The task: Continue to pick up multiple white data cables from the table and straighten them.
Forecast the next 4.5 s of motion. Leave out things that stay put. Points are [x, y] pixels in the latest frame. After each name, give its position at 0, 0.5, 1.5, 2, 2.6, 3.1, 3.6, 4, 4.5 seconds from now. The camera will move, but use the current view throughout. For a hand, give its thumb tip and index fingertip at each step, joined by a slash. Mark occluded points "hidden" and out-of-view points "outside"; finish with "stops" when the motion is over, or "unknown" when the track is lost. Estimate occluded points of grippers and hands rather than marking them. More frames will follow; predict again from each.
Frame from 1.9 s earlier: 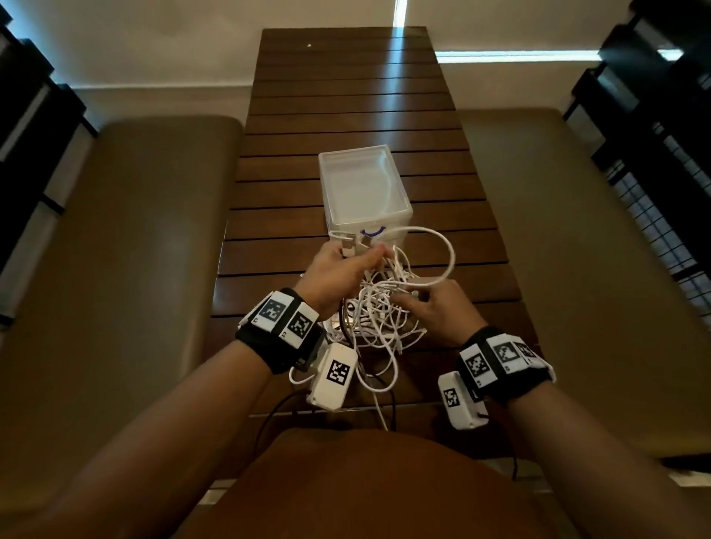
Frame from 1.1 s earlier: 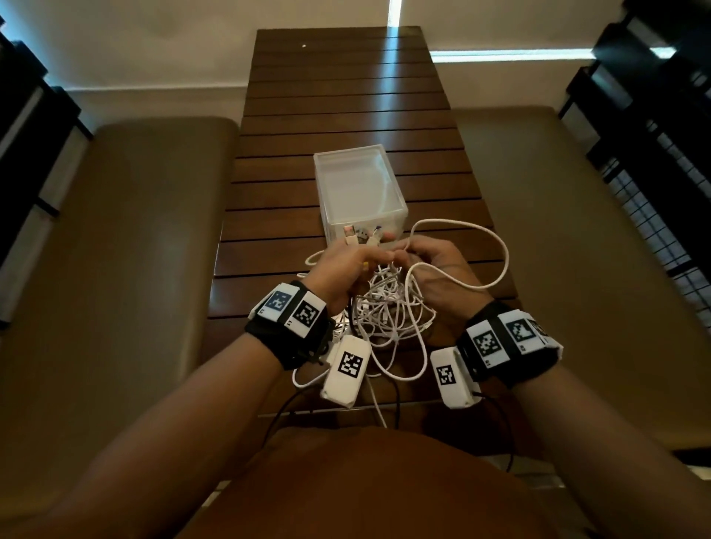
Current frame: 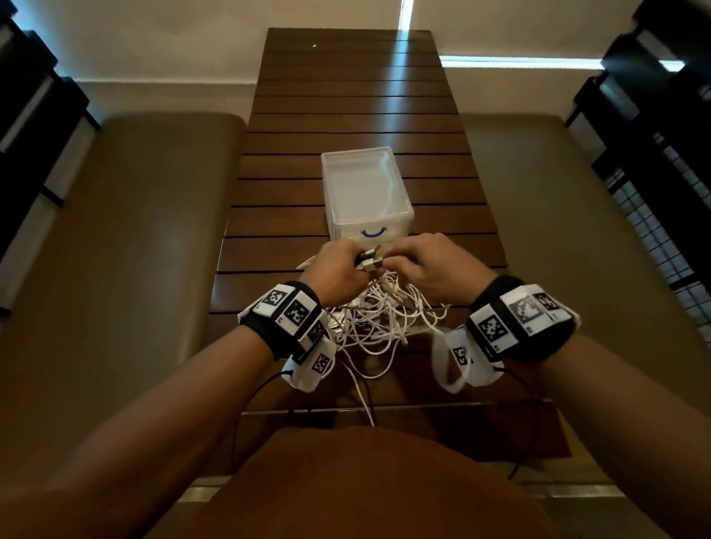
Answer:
bunch of white and black USB cables: [364, 263] [353, 274] [555, 295] [546, 293] [549, 339] [662, 438] [598, 400] [627, 418] [606, 370]
white data cable: [439, 333] [464, 193] hidden hidden hidden hidden hidden hidden hidden
left hand: [386, 267]/[385, 272] [376, 280]/[372, 286] [603, 297]/[615, 318] [640, 298]/[659, 323] [657, 380]/[670, 400] outside outside/[685, 429] [676, 394]/[646, 434] [647, 328]/[625, 390]
right hand: [383, 261]/[374, 262] [461, 165]/[450, 171] [491, 400]/[481, 346] [588, 481]/[593, 490] outside/[587, 527] [569, 468]/[571, 448] [531, 481]/[544, 479] [687, 434]/[688, 406] [618, 375]/[633, 336]

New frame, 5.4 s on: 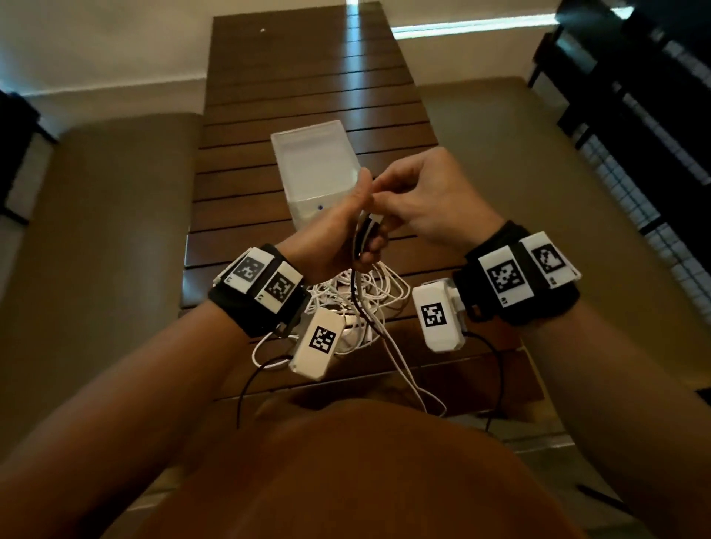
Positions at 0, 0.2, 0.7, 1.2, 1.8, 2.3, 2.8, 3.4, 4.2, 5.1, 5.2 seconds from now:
bunch of white and black USB cables: [362, 240] [340, 242] [308, 245] [258, 243] [257, 241] [271, 239] [273, 239] [248, 228] [293, 243] [225, 225] [236, 219]
white data cable: hidden hidden hidden hidden [322, 229] [298, 242] [317, 250] [338, 258] [377, 223] [284, 156] [301, 153]
left hand: [369, 170]/[402, 215] [368, 257]/[368, 241] [323, 234]/[334, 227] [278, 216]/[295, 223] [263, 201]/[279, 233] [293, 214]/[296, 237] [268, 195]/[287, 228] [270, 202]/[275, 205] [320, 231]/[328, 235] [237, 192]/[246, 194] [252, 187]/[261, 189]
right hand: [360, 198]/[362, 201] [333, 211]/[337, 210] [296, 204]/[288, 215] [349, 273]/[335, 278] [331, 234]/[325, 232] [290, 231]/[281, 243] [282, 225]/[285, 248] [347, 263]/[354, 271] [316, 232]/[308, 219] [380, 279]/[375, 267] [358, 246]/[355, 215]

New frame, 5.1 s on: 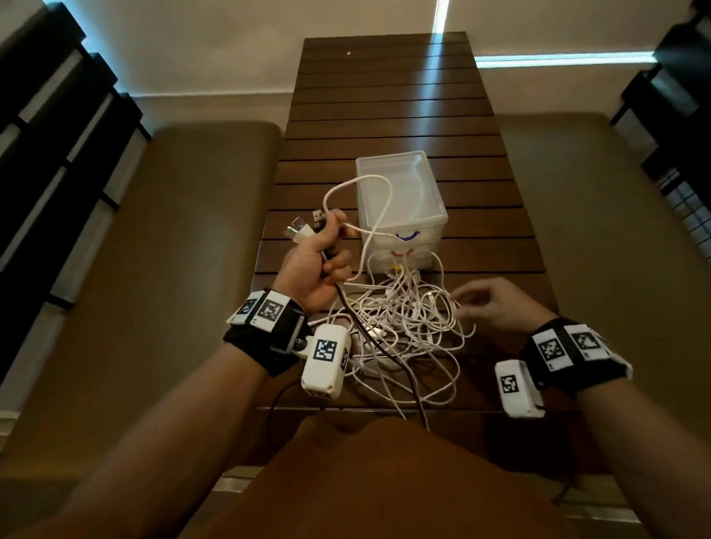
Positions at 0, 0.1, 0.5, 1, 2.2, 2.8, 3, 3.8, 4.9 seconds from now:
bunch of white and black USB cables: [318, 247] [329, 244] [366, 268] [382, 262] [630, 332] outside outside outside [630, 359]
white data cable: [383, 189] [402, 189] [454, 230] [372, 344] hidden hidden hidden hidden hidden
left hand: [332, 217]/[343, 221] [348, 215]/[359, 219] [393, 245]/[406, 255] [412, 246]/[423, 253] [677, 334]/[691, 355] outside outside outside [660, 378]/[646, 404]
right hand: [452, 316]/[446, 302] [436, 281]/[435, 250] [412, 221]/[405, 232] [400, 298]/[399, 306] [562, 426]/[561, 379] [623, 443]/[614, 468] [638, 495]/[631, 520] [655, 503]/[638, 480] outside/[670, 289]

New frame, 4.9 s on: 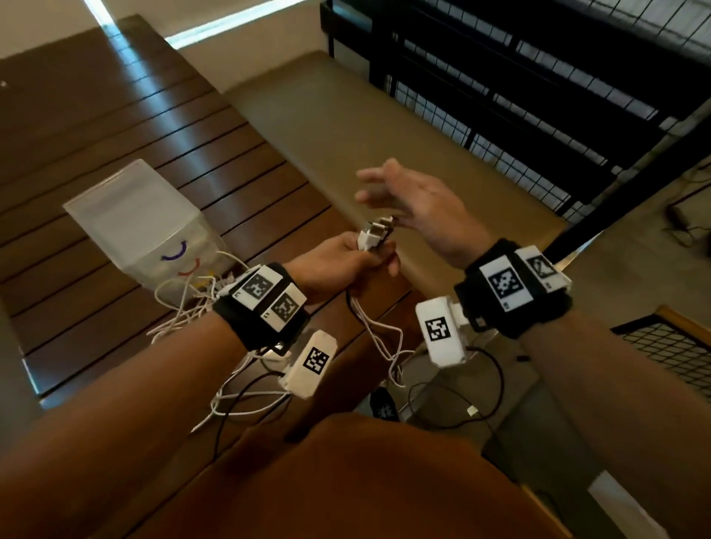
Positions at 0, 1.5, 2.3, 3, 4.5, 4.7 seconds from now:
bunch of white and black USB cables: [370, 247] [92, 315] [121, 348] [137, 327] [115, 316] [101, 315]
left hand: [394, 247]/[394, 272] [98, 276]/[118, 278] [144, 325]/[124, 346] [168, 303]/[163, 302] [141, 286]/[157, 279] [105, 272]/[135, 290]
right hand: [384, 168]/[355, 181] [293, 337]/[309, 356] [231, 313]/[225, 320] [170, 302]/[170, 310] [205, 323]/[207, 328] [215, 318]/[222, 322]

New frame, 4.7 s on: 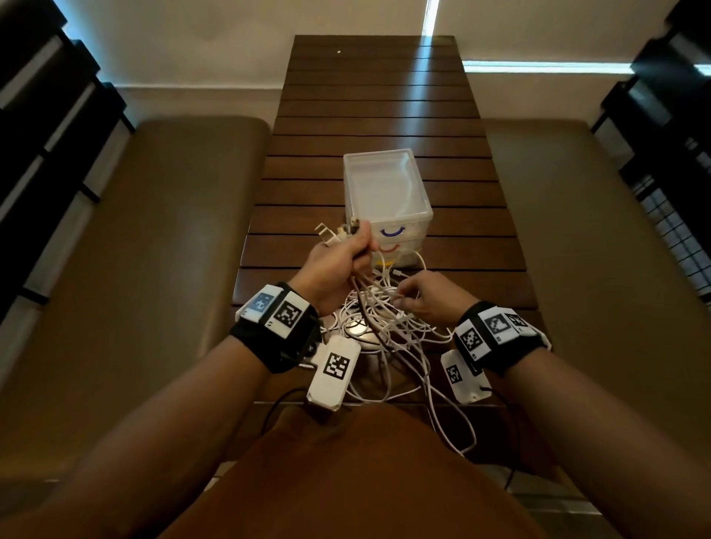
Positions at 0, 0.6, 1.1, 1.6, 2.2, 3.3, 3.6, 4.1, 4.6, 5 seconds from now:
bunch of white and black USB cables: [348, 251] [361, 254] [369, 231] [374, 272] [370, 264] [366, 264] [375, 264] [394, 269] [428, 259] [467, 236]
white data cable: hidden [408, 249] [319, 222] [526, 222] [476, 390] [512, 248] [488, 412] [494, 434] [514, 465] [530, 533]
left hand: [368, 224]/[380, 249] [392, 267]/[394, 260] [401, 228]/[409, 226] [404, 277]/[409, 280] [398, 277]/[399, 271] [394, 270]/[394, 270] [401, 276]/[405, 268] [418, 288]/[423, 282] [461, 269]/[460, 284] [509, 230]/[508, 248]
right hand: [391, 301]/[391, 307] [400, 233]/[389, 230] [387, 278]/[379, 274] [428, 195]/[419, 191] [398, 270]/[400, 286] [513, 180]/[528, 159] [414, 256]/[408, 263] [425, 282]/[416, 262] [567, 345]/[560, 349] [620, 461]/[620, 456]

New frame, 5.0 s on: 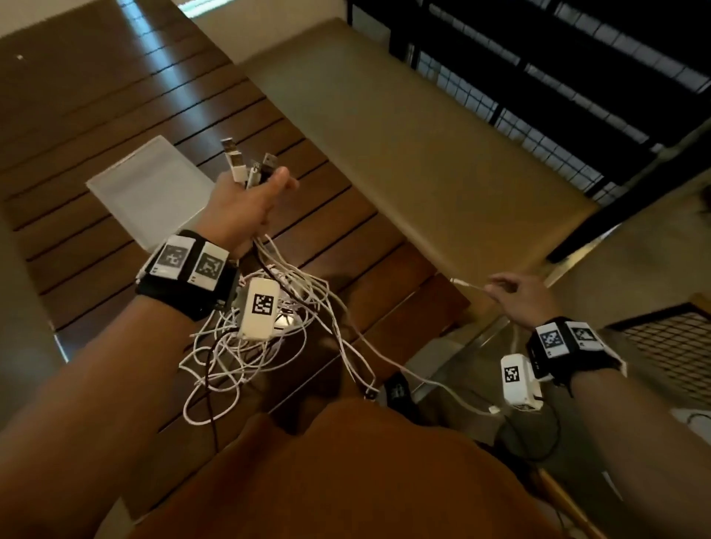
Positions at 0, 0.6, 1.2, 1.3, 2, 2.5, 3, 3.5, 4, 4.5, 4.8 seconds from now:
bunch of white and black USB cables: [251, 198] [384, 204] [415, 206] [433, 226] [448, 266] [438, 254] [427, 206] [346, 180] [275, 217] [198, 263] [185, 277]
left hand: [284, 169]/[293, 187] [415, 164]/[418, 200] [458, 171]/[475, 209] [481, 198]/[478, 242] [470, 264]/[474, 281] [458, 245]/[464, 255] [467, 166]/[478, 204] [388, 144]/[371, 183] [310, 212]/[303, 212] [216, 242]/[217, 240] [207, 260]/[212, 265]
right hand: [483, 287]/[484, 283] [369, 306]/[373, 308] [436, 330]/[455, 340] [445, 356]/[449, 340] [439, 220]/[429, 238] [435, 211]/[421, 223] [504, 146]/[424, 173] [451, 296]/[443, 319] [288, 167]/[259, 162] [153, 224]/[173, 245] [137, 242]/[145, 262]

